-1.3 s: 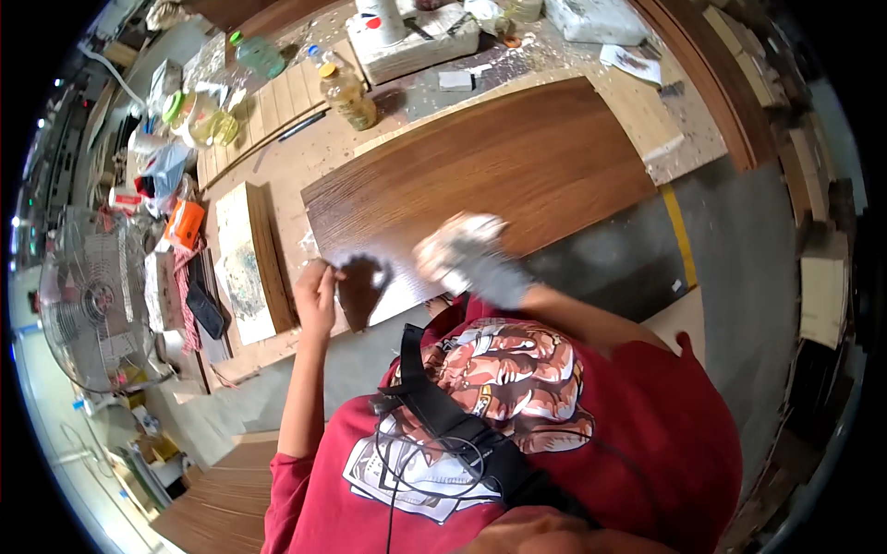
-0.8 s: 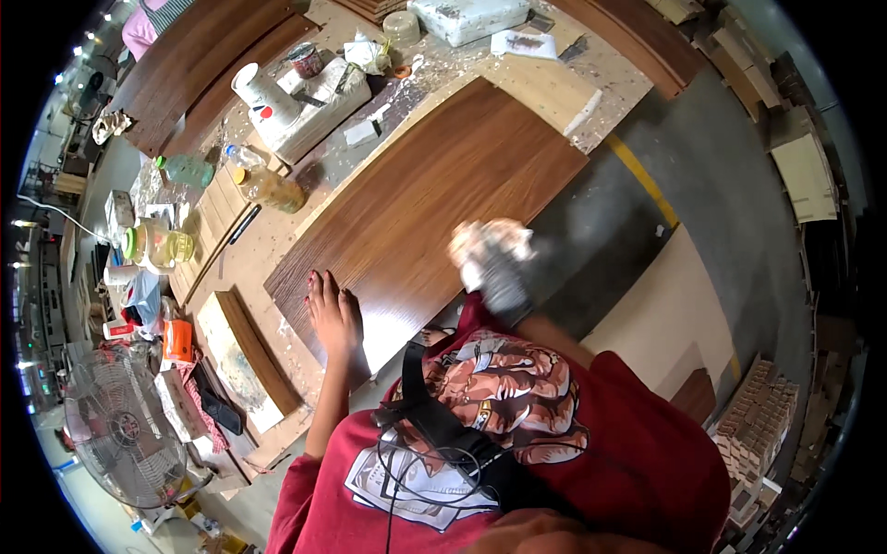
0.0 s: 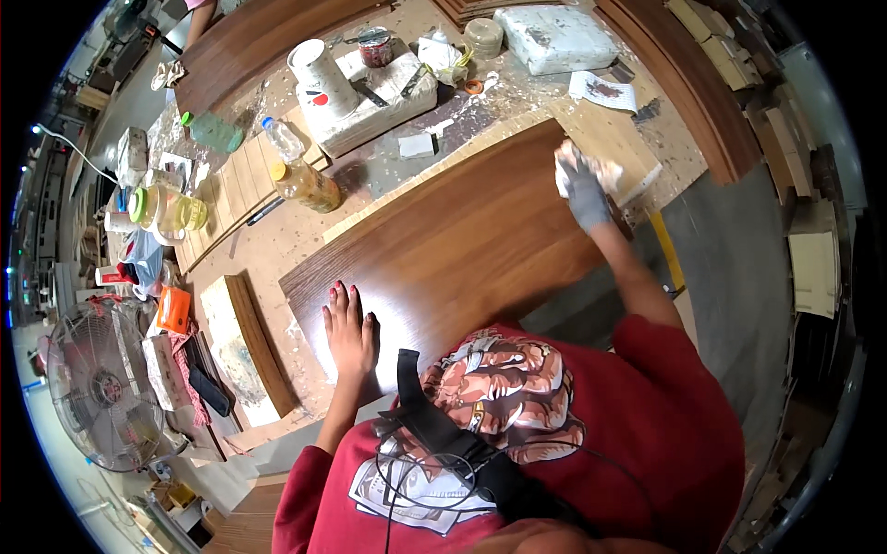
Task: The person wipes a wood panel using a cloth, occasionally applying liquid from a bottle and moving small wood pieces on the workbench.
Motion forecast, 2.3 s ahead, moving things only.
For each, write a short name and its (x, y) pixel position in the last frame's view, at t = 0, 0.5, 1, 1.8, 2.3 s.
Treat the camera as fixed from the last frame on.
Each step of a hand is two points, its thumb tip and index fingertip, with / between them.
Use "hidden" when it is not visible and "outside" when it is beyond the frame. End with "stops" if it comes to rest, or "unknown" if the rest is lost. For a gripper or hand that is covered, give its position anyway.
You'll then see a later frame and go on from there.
stained white cloth: (585, 170) (453, 277) (475, 323) (368, 374) (322, 319)
left hand: (367, 318)/(350, 289) (366, 315)/(348, 289) (366, 308)/(350, 280) (337, 390)/(349, 397) (355, 401)/(361, 407)
right hand: (566, 179)/(557, 154) (452, 299)/(431, 282) (481, 318)/(487, 303) (377, 383)/(353, 386) (324, 348)/(299, 336)

